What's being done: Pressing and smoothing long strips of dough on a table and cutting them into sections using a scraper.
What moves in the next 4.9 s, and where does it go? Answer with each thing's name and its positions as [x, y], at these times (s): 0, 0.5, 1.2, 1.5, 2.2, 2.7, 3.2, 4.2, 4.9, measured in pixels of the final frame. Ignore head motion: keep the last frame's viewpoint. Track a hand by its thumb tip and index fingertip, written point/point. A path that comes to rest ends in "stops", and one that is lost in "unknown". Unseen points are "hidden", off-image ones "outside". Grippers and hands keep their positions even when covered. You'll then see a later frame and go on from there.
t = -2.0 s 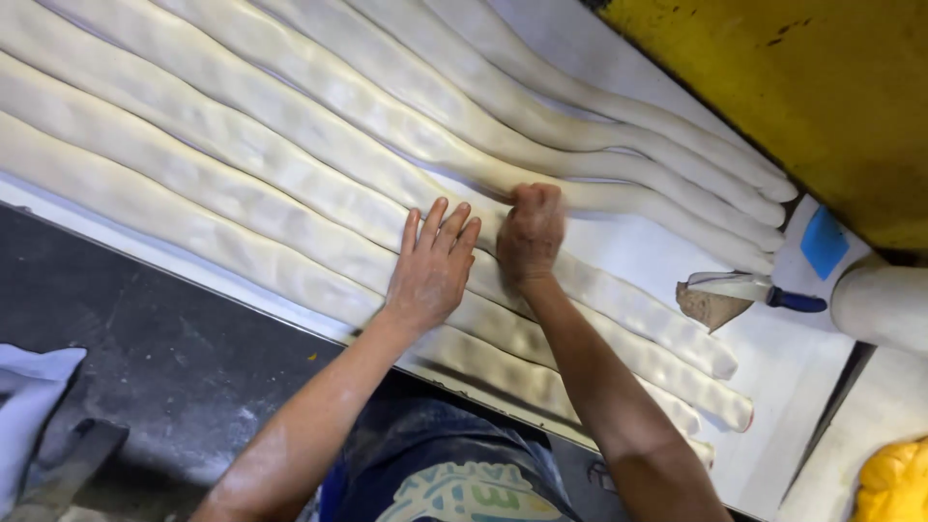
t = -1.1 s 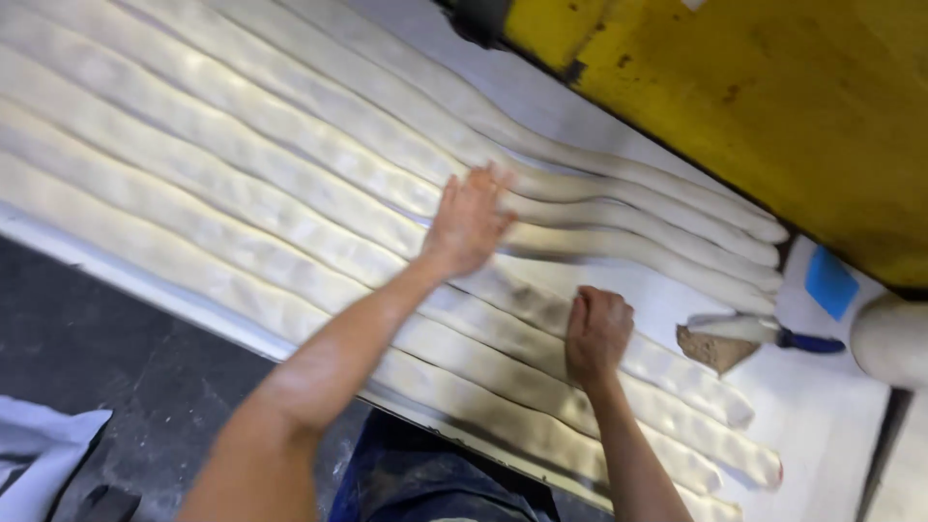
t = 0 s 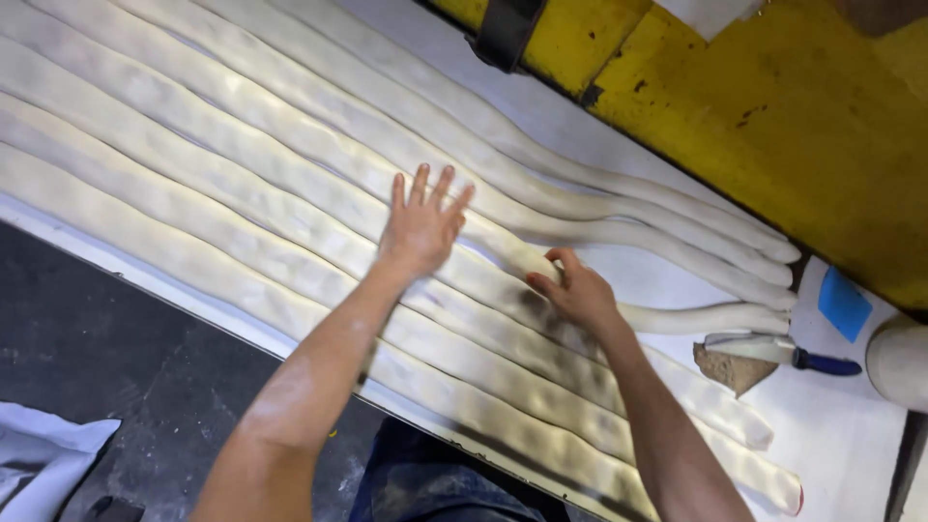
knife with blue handle: [783, 352] [783, 352] [783, 352] [783, 352] [839, 432] [864, 451] stops
long filled dough strip: [370, 171] [382, 183] [475, 223] [545, 257] [563, 270] [574, 274] [530, 261] [628, 314] [454, 239]
left hand: [462, 219]/[473, 191] [472, 234]/[490, 215] [547, 273]/[557, 254] [590, 299]/[602, 277] [626, 311]/[630, 290] [614, 312]/[623, 292] [617, 311]/[622, 296] [741, 386]/[752, 373] [690, 348]/[704, 314]
right hand: [530, 275]/[546, 259] [525, 276]/[532, 249] [594, 316]/[608, 292] [630, 334]/[647, 299] [849, 466]/[878, 447] [831, 365]/[861, 382] [652, 328]/[650, 310] [783, 409]/[792, 391] [806, 357]/[807, 353]

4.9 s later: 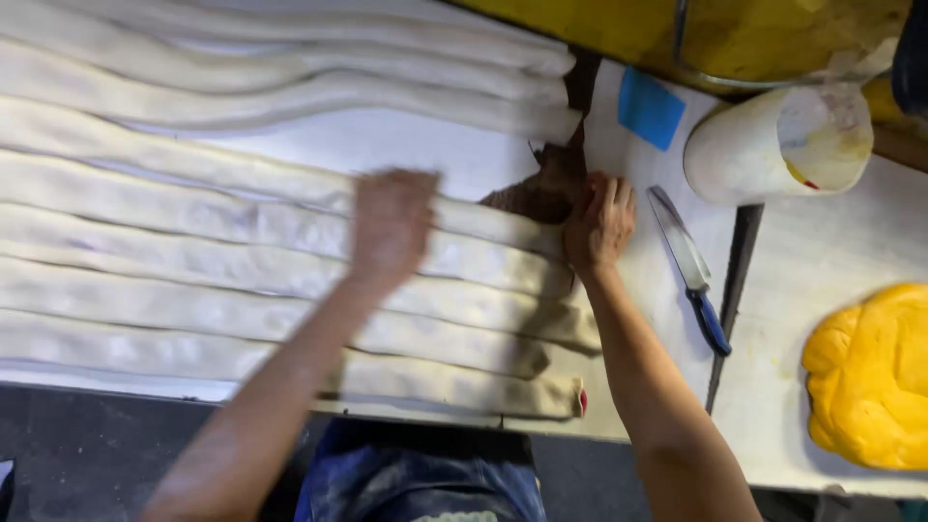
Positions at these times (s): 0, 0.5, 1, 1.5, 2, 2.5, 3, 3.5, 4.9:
long filled dough strip: [297, 99] [297, 99] [297, 99] [297, 99] [297, 99] [297, 99] [297, 99] [297, 99] [214, 133]
left hand: [444, 221]/[442, 176] [353, 233]/[342, 183] [352, 234]/[338, 179] [305, 286]/[280, 234] [302, 275]/[278, 223] [235, 238]/[216, 180] [180, 182]/[179, 155] [280, 111]/[257, 53] [44, 75]/outside
right hand: [590, 188]/[592, 183] [545, 188]/[549, 164] [454, 170]/[455, 162] [512, 173]/[512, 166] [412, 150]/[403, 136] [344, 132]/[329, 114] [257, 137]/[250, 121] [376, 162]/[393, 158] [237, 150]/[297, 133]

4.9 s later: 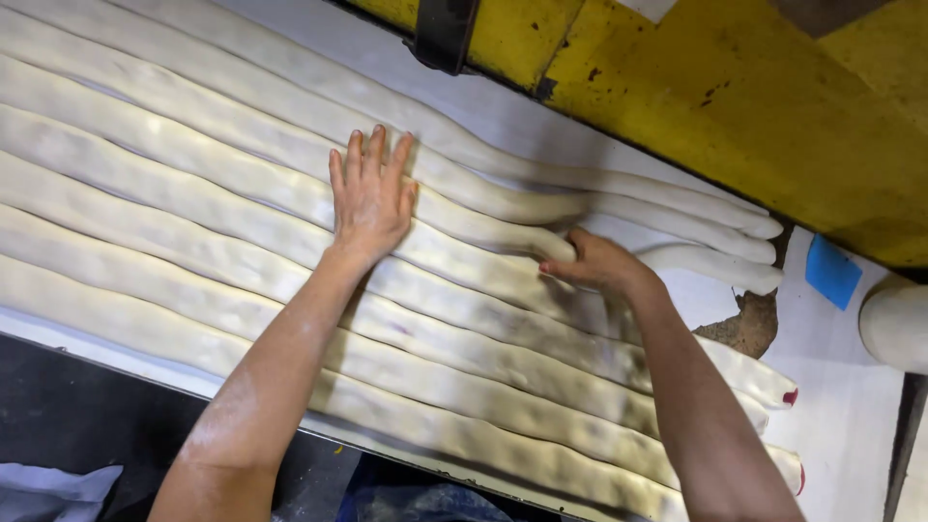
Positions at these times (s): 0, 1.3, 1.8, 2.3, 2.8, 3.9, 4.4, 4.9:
long filled dough strip: [435, 212] [429, 199] [462, 220] [472, 225] [497, 235] [536, 243] [552, 257] [530, 246]
left hand: [412, 186]/[409, 137] [525, 240]/[528, 197] [583, 272]/[589, 243] [582, 272]/[589, 251] [626, 283]/[632, 260] [674, 305]/[690, 280] [707, 316]/[709, 295] [645, 312]/[657, 278]
right hand: [539, 267]/[565, 252] [556, 264]/[558, 243] [649, 312]/[655, 303] [623, 307]/[632, 269] [670, 343]/[686, 306] [713, 322]/[727, 298] [740, 337]/[745, 309] [751, 280]/[759, 276]

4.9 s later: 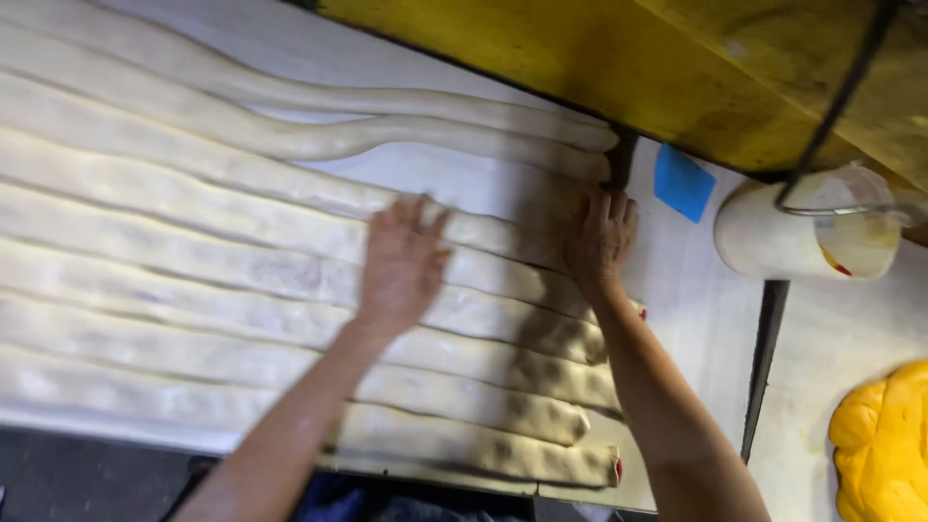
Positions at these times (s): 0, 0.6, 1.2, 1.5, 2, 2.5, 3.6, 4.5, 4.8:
long filled dough strip: [341, 138] [341, 138] [341, 138] [341, 138] [341, 138] [341, 138] [341, 138] [230, 127] [270, 135]
left hand: [447, 251]/[449, 210] [318, 280]/[302, 231] [333, 272]/[317, 223] [330, 269]/[313, 219] [290, 244]/[279, 197] [280, 229]/[264, 178] [270, 100]/[261, 59] [165, 92]/[145, 44] [222, 108]/[200, 56]
right hand: [583, 205]/[591, 200] [523, 189]/[527, 176] [441, 173]/[438, 168] [441, 174]/[442, 171] [395, 153]/[395, 148] [337, 148]/[321, 106] [384, 172]/[392, 146] [222, 130]/[257, 104] [281, 144]/[304, 115]

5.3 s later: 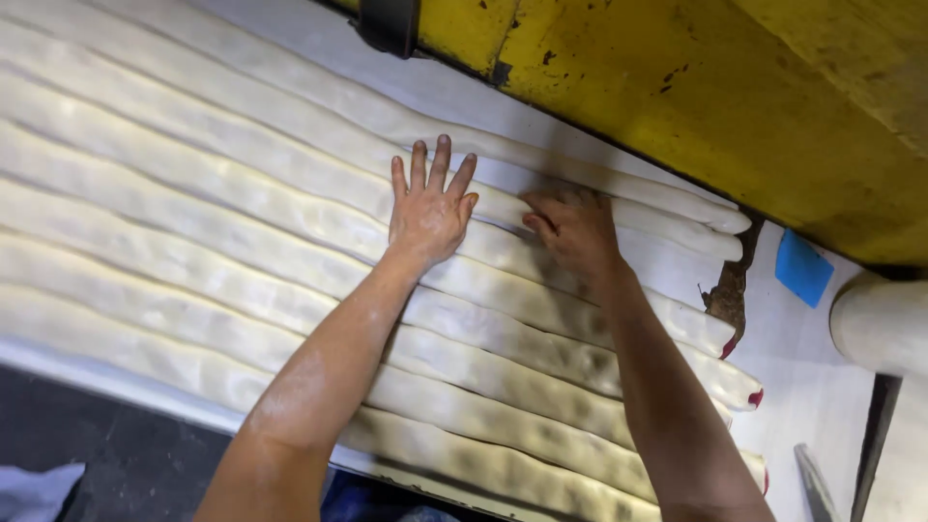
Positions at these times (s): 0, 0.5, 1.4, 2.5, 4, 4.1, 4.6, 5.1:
long filled dough strip: [486, 204] [418, 175] [450, 183] [497, 209] [421, 170] stops
left hand: [476, 197]/[473, 157] [537, 220]/[535, 189] [586, 242]/[605, 215] [688, 291]/[699, 272] [495, 278]/[483, 234] stops
right hand: [528, 210]/[523, 187] [585, 233]/[590, 224] [625, 271]/[642, 221] [731, 308]/[729, 282] [660, 209]/[660, 199] [665, 200]/[663, 196] [573, 190]/[574, 184] [515, 130]/[509, 118]

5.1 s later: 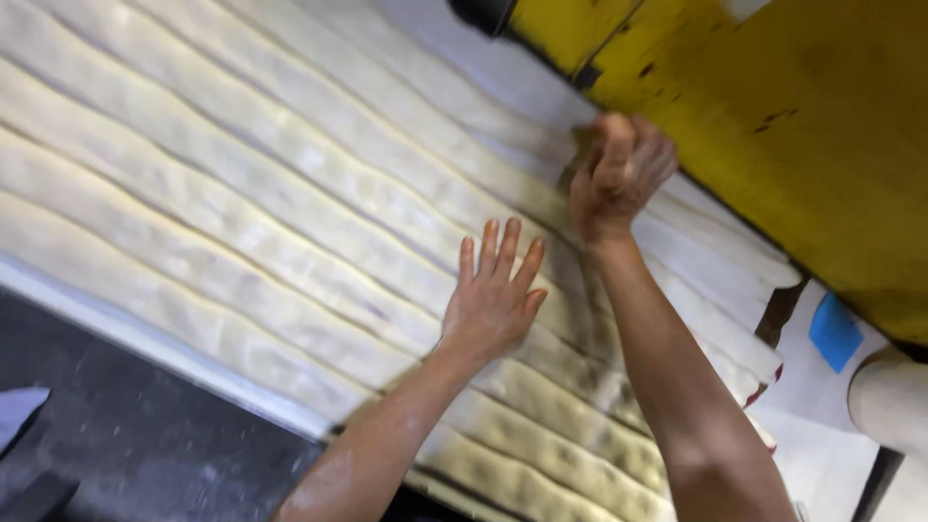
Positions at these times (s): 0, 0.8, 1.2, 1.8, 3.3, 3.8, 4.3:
long filled dough strip: [496, 123] [496, 123] [446, 86] [414, 69] [512, 145] [532, 162] [480, 121]
left hand: [545, 295]/[540, 242] [538, 300]/[536, 253] [477, 158]/[494, 115] [502, 117]/[517, 116] [690, 255]/[703, 224] [714, 290]/[729, 269] [593, 257]/[616, 219]
right hand: [604, 139]/[603, 126] [495, 80]/[489, 35] [567, 174]/[590, 143] [546, 170]/[555, 130] [720, 305]/[738, 282] [763, 315]/[776, 296] [782, 263]/[800, 264]

